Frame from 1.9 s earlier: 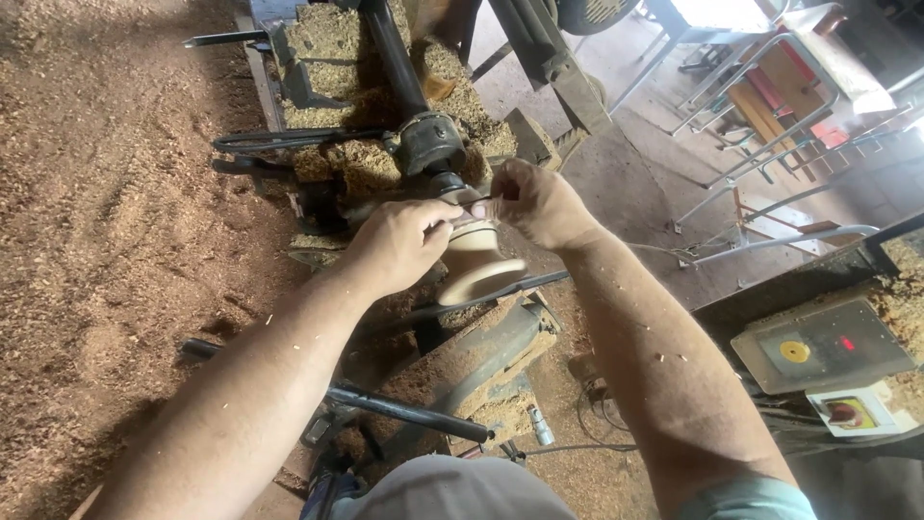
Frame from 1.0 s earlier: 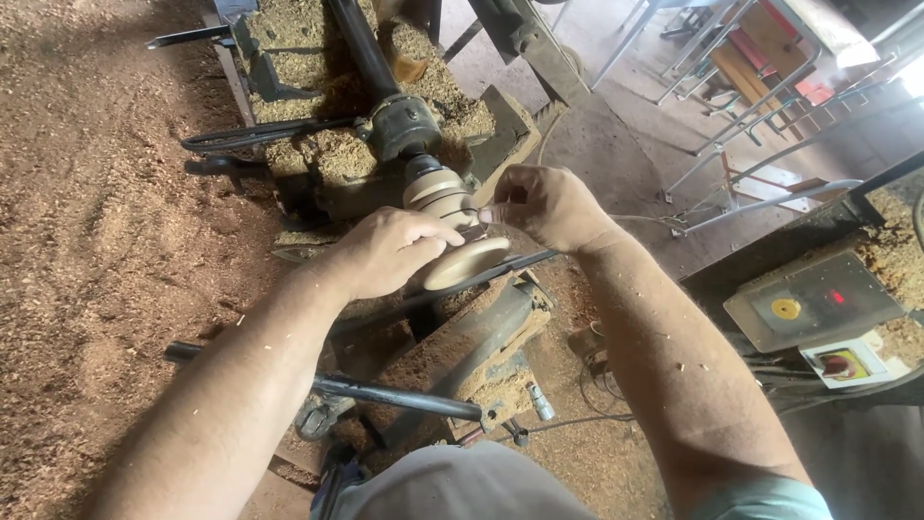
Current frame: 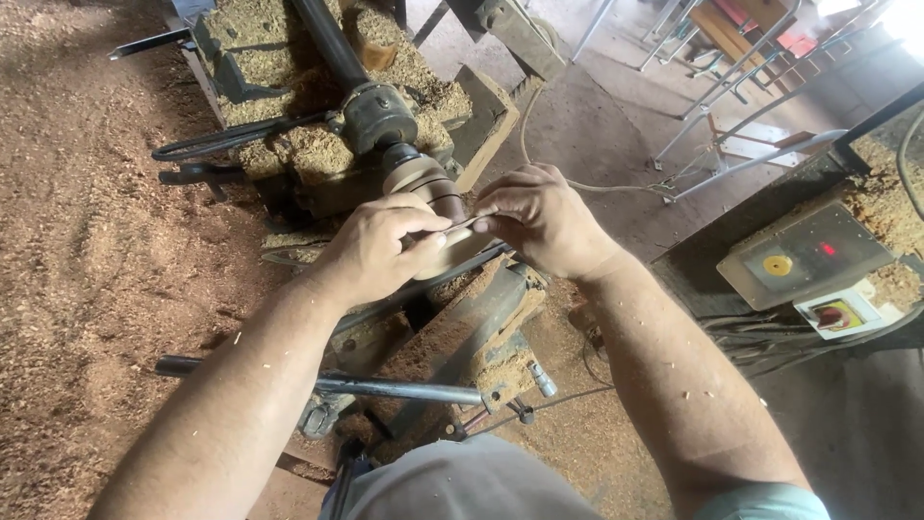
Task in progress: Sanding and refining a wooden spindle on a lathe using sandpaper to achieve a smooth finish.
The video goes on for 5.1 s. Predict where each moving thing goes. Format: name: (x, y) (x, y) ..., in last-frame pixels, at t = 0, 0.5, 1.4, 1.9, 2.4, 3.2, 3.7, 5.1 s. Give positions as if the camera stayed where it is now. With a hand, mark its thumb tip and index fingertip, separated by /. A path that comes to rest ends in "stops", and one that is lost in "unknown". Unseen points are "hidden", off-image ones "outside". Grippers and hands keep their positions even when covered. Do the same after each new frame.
small folded piece of sandpaper: (458, 228) (467, 234) (475, 239) (474, 254) (441, 285) (438, 266) (420, 258) (428, 296)
left hand: (443, 237)/(450, 228) (449, 244)/(460, 236) (464, 244)/(467, 249) (469, 255)/(465, 257) (432, 289)/(416, 285) (419, 271)/(404, 281) (415, 258)/(399, 266) (434, 307)/(428, 320)
right hand: (473, 226)/(471, 220) (480, 241)/(486, 235) (488, 248)/(489, 246) (482, 259)/(486, 257) (458, 293)/(467, 288) (435, 269)/(453, 274) (434, 267)/(454, 274) (443, 302)/(443, 297)

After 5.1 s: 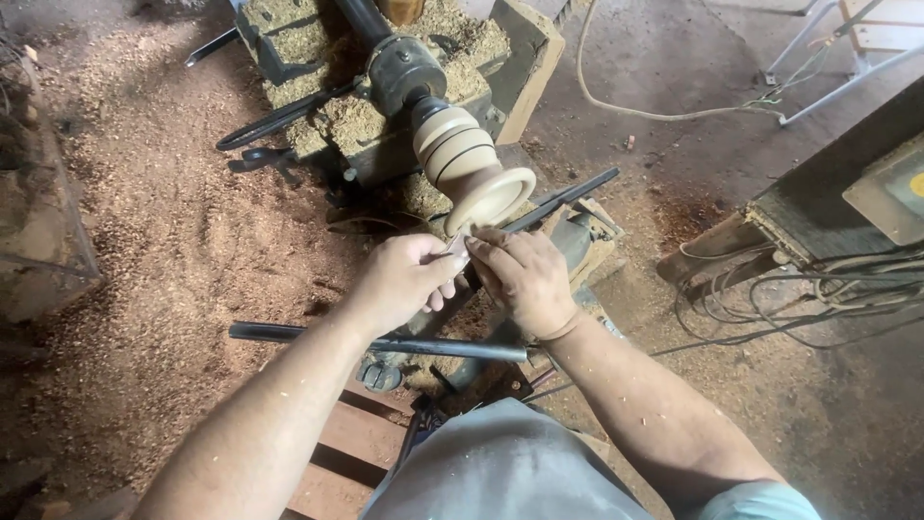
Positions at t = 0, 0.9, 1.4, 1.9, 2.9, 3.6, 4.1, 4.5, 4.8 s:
small folded piece of sandpaper: (458, 250) (461, 250) (455, 245) (452, 239) (447, 218) (436, 238) (447, 216) (463, 210) (465, 214)
left hand: (460, 261)/(458, 274) (456, 263)/(456, 274) (449, 257)/(438, 272) (441, 247)/(437, 254) (426, 223)/(423, 224) (423, 249)/(427, 230) (438, 226)/(444, 209) (456, 222)/(458, 223) (442, 225)/(458, 206)
right hand: (477, 256)/(477, 251) (472, 286)/(467, 244) (464, 296)/(459, 245) (464, 288)/(456, 241) (466, 268)/(449, 226) (458, 241)/(445, 229) (460, 219)/(450, 198) (464, 216)/(465, 195) (469, 225)/(466, 193)

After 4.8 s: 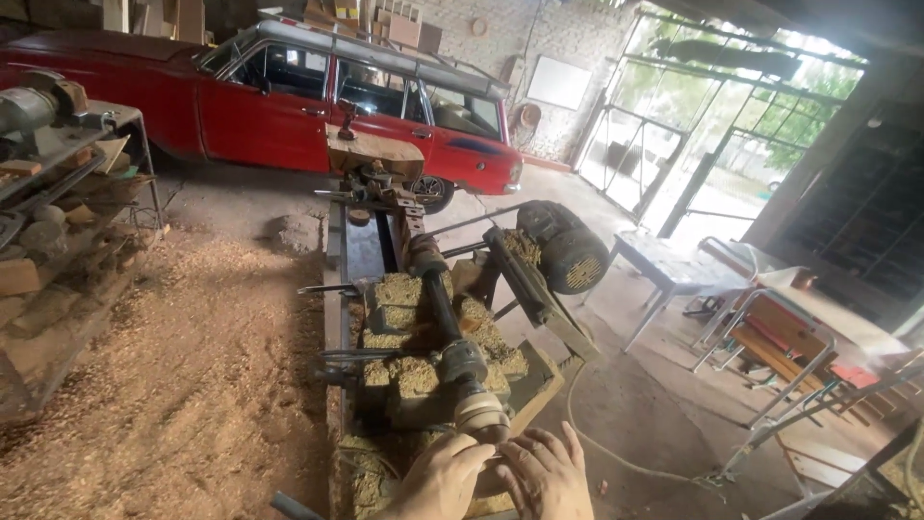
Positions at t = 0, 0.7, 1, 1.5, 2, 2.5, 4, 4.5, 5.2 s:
small folded piece of sandpaper: (495, 459) (498, 459) (497, 458) (503, 460) (526, 497) (513, 462) (504, 455) (509, 456) (497, 450)
left hand: (478, 461)/(493, 452) (481, 462)/(497, 452) (480, 467)/(497, 456) (494, 467)/(504, 462) (511, 481)/(518, 484) (499, 469)/(498, 463) (483, 460)/(493, 452) (489, 466)/(503, 460) (479, 447)/(490, 444)
right hand: (496, 468)/(499, 445) (499, 481)/(502, 445) (496, 483)/(502, 446) (505, 492)/(506, 452) (525, 501)/(533, 494) (520, 464)/(537, 467) (517, 453)/(520, 453) (523, 463)/(521, 460) (516, 449)/(518, 443)

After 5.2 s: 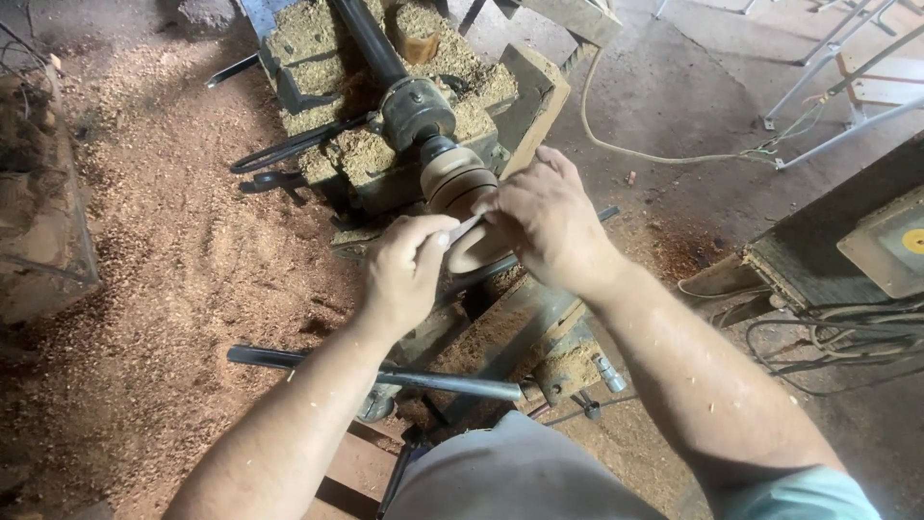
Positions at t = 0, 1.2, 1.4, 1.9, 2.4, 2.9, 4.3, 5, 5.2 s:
small folded piece of sandpaper: (463, 230) (453, 228) (466, 231) (483, 258) (468, 249) (456, 249) (467, 207) (476, 195) (472, 184)
left hand: (440, 232)/(454, 224) (443, 234)/(455, 217) (445, 235)/(460, 227) (468, 259)/(464, 261) (461, 247)/(457, 255) (447, 230)/(434, 234) (446, 207)/(459, 195) (446, 209)/(469, 202) (443, 199)/(466, 192)
right hand: (488, 222)/(488, 215) (472, 226)/(462, 219) (473, 233)/(470, 226) (508, 262)/(515, 258) (476, 250)/(484, 259) (461, 256)/(476, 266) (480, 192)/(499, 207) (478, 189)/(492, 200) (473, 178)/(490, 187)

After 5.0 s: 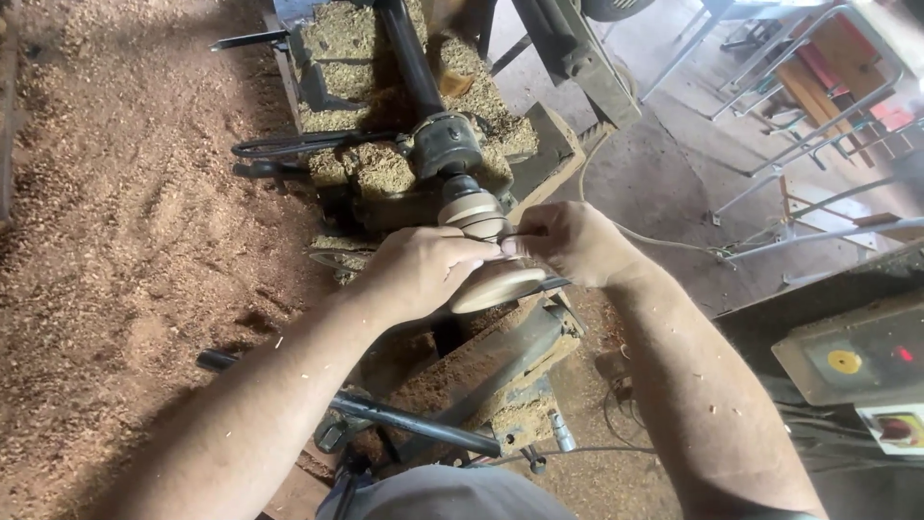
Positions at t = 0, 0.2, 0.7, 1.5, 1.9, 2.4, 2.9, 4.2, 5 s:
small folded piece of sandpaper: (504, 250) (502, 238) (505, 248) (471, 199) (474, 217) (467, 226) (476, 234) (489, 262) (470, 223)
left hand: (474, 257)/(496, 255) (474, 248)/(497, 245) (474, 257)/(495, 260) (451, 209)/(459, 200) (455, 227)/(463, 228) (448, 239)/(461, 242) (458, 251)/(462, 256) (465, 266)/(480, 264) (453, 230)/(459, 231)
right hand: (507, 244)/(516, 257) (503, 232)/(515, 244) (510, 240)/(516, 258) (492, 189)/(493, 184) (486, 220)/(471, 214) (482, 230)/(466, 225) (489, 240)/(473, 238) (492, 251)/(509, 260) (489, 207)/(498, 222)

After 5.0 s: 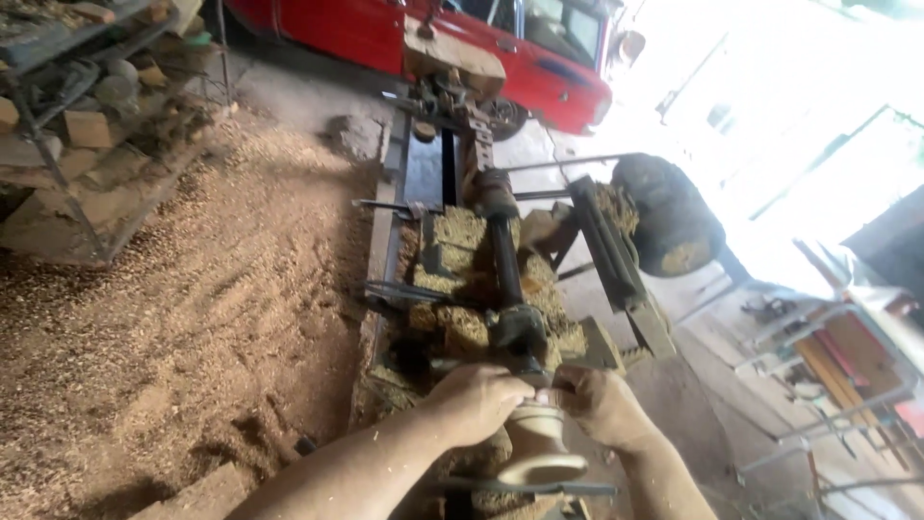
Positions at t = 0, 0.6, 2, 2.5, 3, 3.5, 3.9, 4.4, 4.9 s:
small folded piece of sandpaper: (537, 399) (553, 432) (550, 422) (554, 433) (541, 386) (543, 400) (552, 417) (560, 446) (565, 461)
left hand: (524, 401)/(528, 403) (535, 429)/(534, 433) (529, 419)/(542, 422) (531, 432)/(544, 430) (525, 385)/(528, 382) (526, 404)/(521, 411) (533, 415)/(529, 427) (552, 456)/(532, 462) (551, 457)/(556, 462)
right hand: (553, 391)/(558, 405) (553, 452)/(543, 430) (561, 414)/(562, 423) (558, 424)/(572, 433) (555, 389)/(565, 388) (561, 403)/(549, 397) (563, 418)/(555, 416) (572, 444)/(565, 450) (589, 468)/(578, 465)

